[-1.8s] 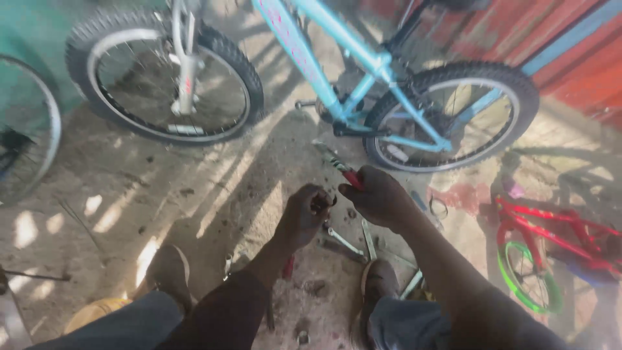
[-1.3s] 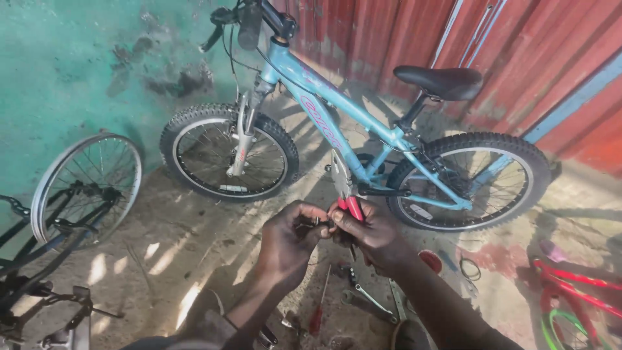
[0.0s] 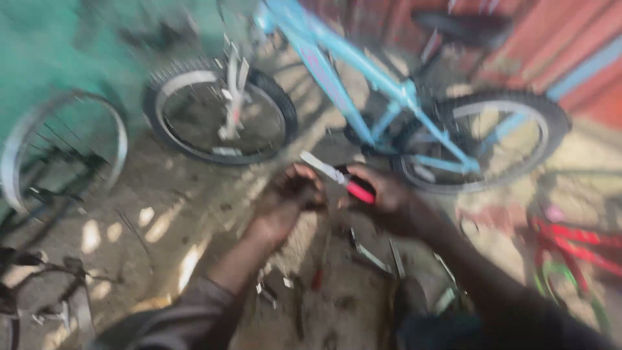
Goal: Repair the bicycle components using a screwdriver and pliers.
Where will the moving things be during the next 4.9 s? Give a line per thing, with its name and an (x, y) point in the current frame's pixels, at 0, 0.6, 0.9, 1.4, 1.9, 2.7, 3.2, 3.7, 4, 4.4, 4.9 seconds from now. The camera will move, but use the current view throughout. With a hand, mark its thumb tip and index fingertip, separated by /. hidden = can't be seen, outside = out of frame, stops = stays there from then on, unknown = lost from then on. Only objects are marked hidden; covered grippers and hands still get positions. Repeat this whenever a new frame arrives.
red-handled pliers: (342, 180) (366, 250) (371, 230) stops
red reflector with black bracket: hidden (345, 231) (345, 231) (344, 227) (366, 216) (374, 212) (382, 215) (383, 215) (387, 207) (389, 202) (389, 202)
small black clamp ring: (313, 196) hidden hidden hidden (374, 230) (380, 224) (374, 227) (374, 224) (377, 217) (379, 212) (382, 214)
left hand: (319, 188)/(317, 179) (334, 257)/(342, 256) (365, 242)/(361, 240) (353, 235)/(348, 231) (368, 227)/(369, 224) (371, 225)/(373, 223) (371, 222)/(376, 231) (371, 218)/(379, 227) (379, 217)/(384, 216) (381, 216)/(385, 215) (376, 216)/(379, 214)
right hand: (340, 206)/(343, 175) (360, 267)/(354, 258) (361, 242)/(364, 243) (373, 238)/(371, 243) (378, 233)/(377, 230) (377, 228)/(380, 218) (381, 227)/(378, 221) (379, 222)/(378, 217) (380, 222)/(381, 217) (382, 219)/(382, 211) (385, 218)/(390, 208)

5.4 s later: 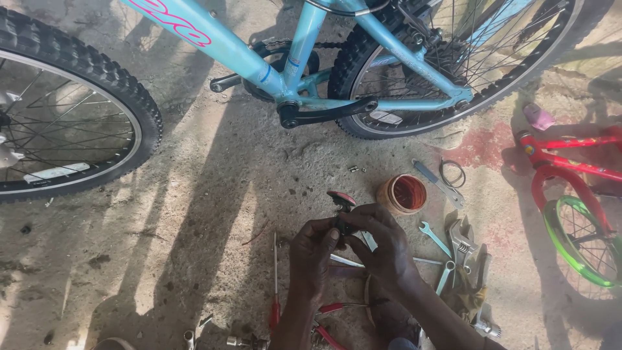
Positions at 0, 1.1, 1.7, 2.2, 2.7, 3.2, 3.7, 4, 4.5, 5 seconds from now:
red reflector with black bracket: (342, 202) (320, 216) (320, 218) (317, 215) (314, 221) (338, 208) (342, 211) stops
small black clamp ring: (341, 225) (353, 230) (356, 229) (352, 234) (352, 233) (366, 220) (357, 231) (353, 236) (351, 236) (347, 238)
left hand: (336, 232)/(336, 223) (337, 235)/(327, 209) (343, 234)/(338, 221) (335, 230)/(334, 217) (339, 228)/(321, 205) (344, 234)/(343, 216) (346, 237)/(348, 225) (344, 231)/(347, 220) (348, 228)/(351, 220) (343, 230)/(345, 219)
right hand: (349, 238)/(342, 216) (347, 238)/(359, 226) (348, 235)/(353, 222) (346, 241)/(350, 229) (344, 240)/(353, 228) (356, 230)/(366, 208) (350, 233)/(358, 230) (355, 229)/(365, 226) (359, 227)/(362, 225) (355, 233)/(355, 233)

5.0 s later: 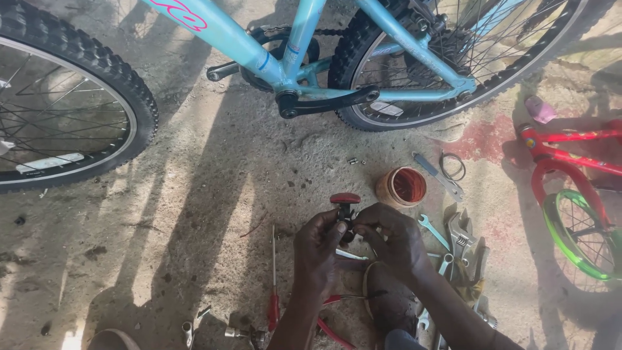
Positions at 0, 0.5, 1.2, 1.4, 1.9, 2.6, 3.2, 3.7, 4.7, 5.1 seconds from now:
red reflector with black bracket: (345, 202) (357, 205) (352, 208) (353, 208) (360, 208) (362, 237) hidden hidden (382, 235) (389, 241)
small black clamp ring: (348, 231) (348, 231) (346, 232) (346, 230) (349, 234) (352, 245) (355, 244) (355, 240) (364, 238) (369, 238)
left hand: (344, 223)/(346, 212) (343, 228)/(346, 209) (339, 240)/(343, 226) (341, 241)/(344, 224) (343, 235)/(345, 220) (350, 243)/(354, 248) (355, 238)/(357, 243) (353, 232)/(356, 231) (357, 233)/(361, 231) (356, 239)/(369, 227)
right hand: (357, 226)/(356, 226) (353, 244)/(354, 235) (351, 246)/(342, 239) (351, 244)/(345, 242) (362, 242)/(367, 226) (351, 257)/(347, 234) (349, 256)/(348, 230) (350, 248)/(351, 226) (363, 252)/(364, 223) (370, 258)/(382, 231)

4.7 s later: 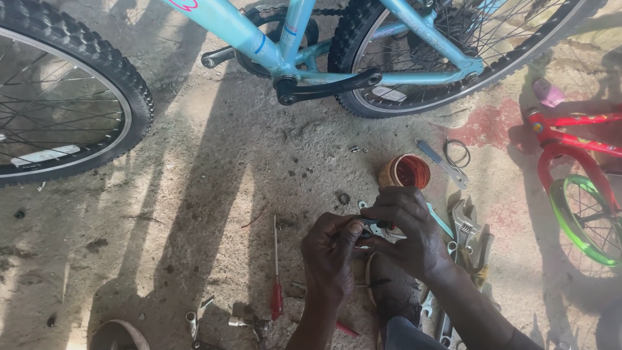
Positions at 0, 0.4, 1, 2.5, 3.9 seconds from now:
small black clamp ring: (364, 227) (369, 228) (354, 220) (370, 230) (363, 219)
right hand: (363, 243)/(364, 213) (370, 249)/(383, 221) (361, 227)/(360, 209) (369, 219)/(375, 219) (361, 232)/(367, 211)

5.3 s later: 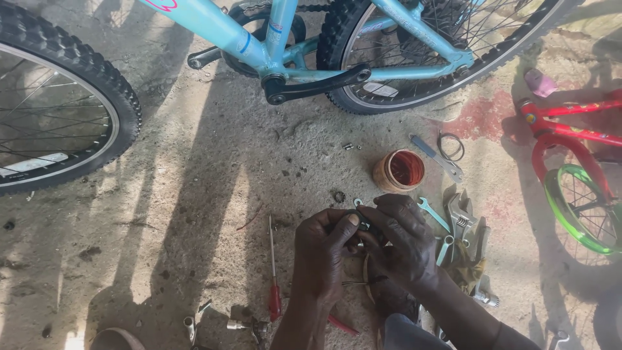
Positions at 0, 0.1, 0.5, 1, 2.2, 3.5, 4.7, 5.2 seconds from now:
red reflector with black bracket: (377, 231) (377, 232) (377, 233) (378, 221) (255, 189) (205, 247) (294, 197) (318, 190)
small black clamp ring: (362, 224) (362, 224) (357, 221) (354, 216) (257, 215) (216, 273) (308, 229) (322, 217)
left hand: (356, 217)/(360, 220) (356, 217)/(362, 219) (340, 211)/(361, 216) (345, 209)/(354, 224) (251, 212)/(249, 201) (206, 281)/(208, 265) (296, 231)/(299, 217) (319, 223)/(320, 209)
right hand: (358, 232)/(361, 208) (361, 232)/(363, 209) (361, 230)/(364, 206) (354, 247)/(366, 198) (349, 217)/(348, 213) (264, 253)/(262, 243) (317, 222)/(316, 217) (334, 233)/(335, 214)

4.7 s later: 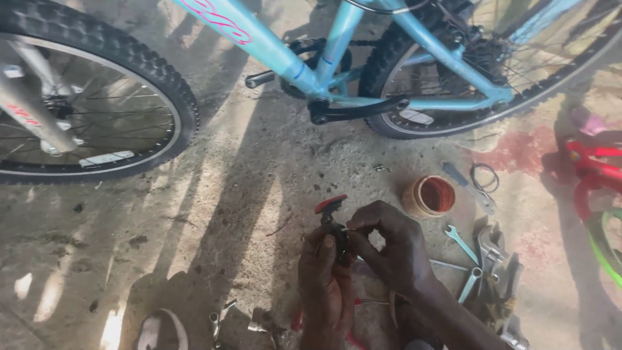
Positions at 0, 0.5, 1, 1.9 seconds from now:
red reflector with black bracket: (330, 208) (352, 204) (391, 215) (355, 236)
small black clamp ring: (340, 239) (354, 230) (394, 239) (390, 229)
left hand: (329, 239)/(332, 227) (351, 235)/(353, 222) (381, 233)/(395, 217) (382, 233)/(379, 219)
right hand: (351, 233)/(352, 228) (366, 244)/(367, 227) (389, 244)/(409, 240) (394, 248)/(403, 217)

